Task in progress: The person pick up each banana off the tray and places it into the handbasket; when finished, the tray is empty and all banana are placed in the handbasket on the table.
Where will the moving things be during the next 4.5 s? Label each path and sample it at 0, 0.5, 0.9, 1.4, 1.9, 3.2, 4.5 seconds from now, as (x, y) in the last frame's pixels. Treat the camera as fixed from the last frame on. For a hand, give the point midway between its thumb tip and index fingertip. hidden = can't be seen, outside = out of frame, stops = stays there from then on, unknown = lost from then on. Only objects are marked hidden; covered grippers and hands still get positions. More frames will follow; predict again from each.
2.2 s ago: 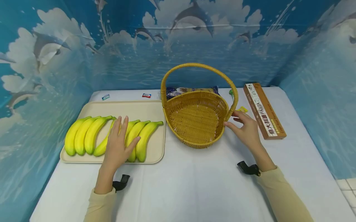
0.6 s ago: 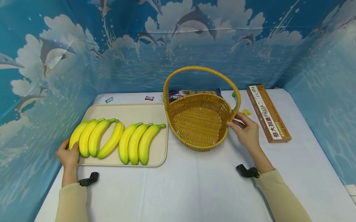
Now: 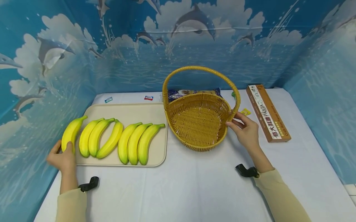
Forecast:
yellow banana: (70, 133) (115, 121) (172, 112) (185, 105) (186, 107) (183, 120) (183, 120)
left hand: (70, 141) (115, 130) (168, 118) (185, 109) (187, 109) (185, 112) (85, 128)

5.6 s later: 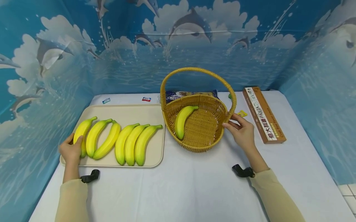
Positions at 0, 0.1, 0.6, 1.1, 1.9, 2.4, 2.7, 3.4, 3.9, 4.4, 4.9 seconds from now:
yellow banana: (80, 133) (79, 131) (90, 122) (146, 119) (189, 109) (189, 111) (188, 113) (188, 117) (188, 121) (187, 126) (187, 126)
left hand: (81, 134) (80, 134) (92, 125) (151, 120) (194, 110) (194, 111) (194, 112) (195, 116) (195, 119) (193, 118) (130, 115)

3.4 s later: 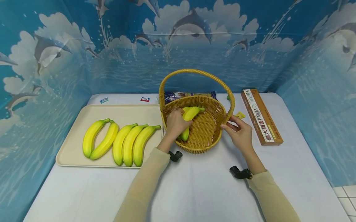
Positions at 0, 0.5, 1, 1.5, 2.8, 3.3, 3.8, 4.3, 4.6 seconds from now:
yellow banana: (188, 118) (188, 121) (188, 126) stops
yellow banana: (90, 135) (90, 135) (90, 135) (90, 135) (91, 133) (89, 128) (115, 122) (173, 116) (192, 117)
left hand: (194, 117) (194, 120) (192, 119) (129, 115) (94, 133) (92, 129) (120, 122) (178, 117) (198, 116)

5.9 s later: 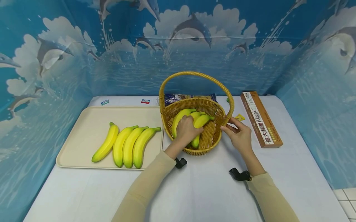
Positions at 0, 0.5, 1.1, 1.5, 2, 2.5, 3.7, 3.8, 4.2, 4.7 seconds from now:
yellow banana: (108, 144) (108, 144) (108, 144) (108, 144) (108, 144) (110, 139) (142, 120) (155, 121) (196, 122) (209, 125)
left hand: (204, 126) (204, 127) (200, 121) (136, 118) (105, 129) (113, 140) (146, 126) (157, 127) (198, 128) (212, 129)

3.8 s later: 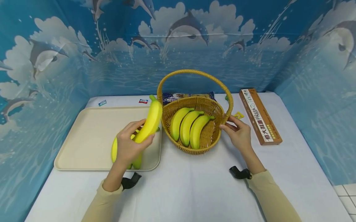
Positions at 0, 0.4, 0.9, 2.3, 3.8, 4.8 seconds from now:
yellow banana: (152, 122) (194, 122) (208, 124) (208, 132) stops
yellow banana: (115, 148) (115, 148) (115, 148) (115, 148) (118, 144) (124, 130)
left hand: (155, 128) (196, 127) (211, 128) (197, 128) (125, 134) (130, 124)

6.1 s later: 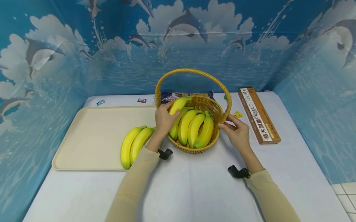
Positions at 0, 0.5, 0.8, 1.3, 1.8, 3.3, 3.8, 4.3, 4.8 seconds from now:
yellow banana: (126, 145) (126, 145) (126, 145) (126, 145) (126, 145) (126, 145) (126, 143) (123, 138) (155, 124)
left hand: (182, 105) (182, 108) (182, 108) (183, 112) (181, 110) (126, 132) (134, 137) (129, 133) (162, 119)

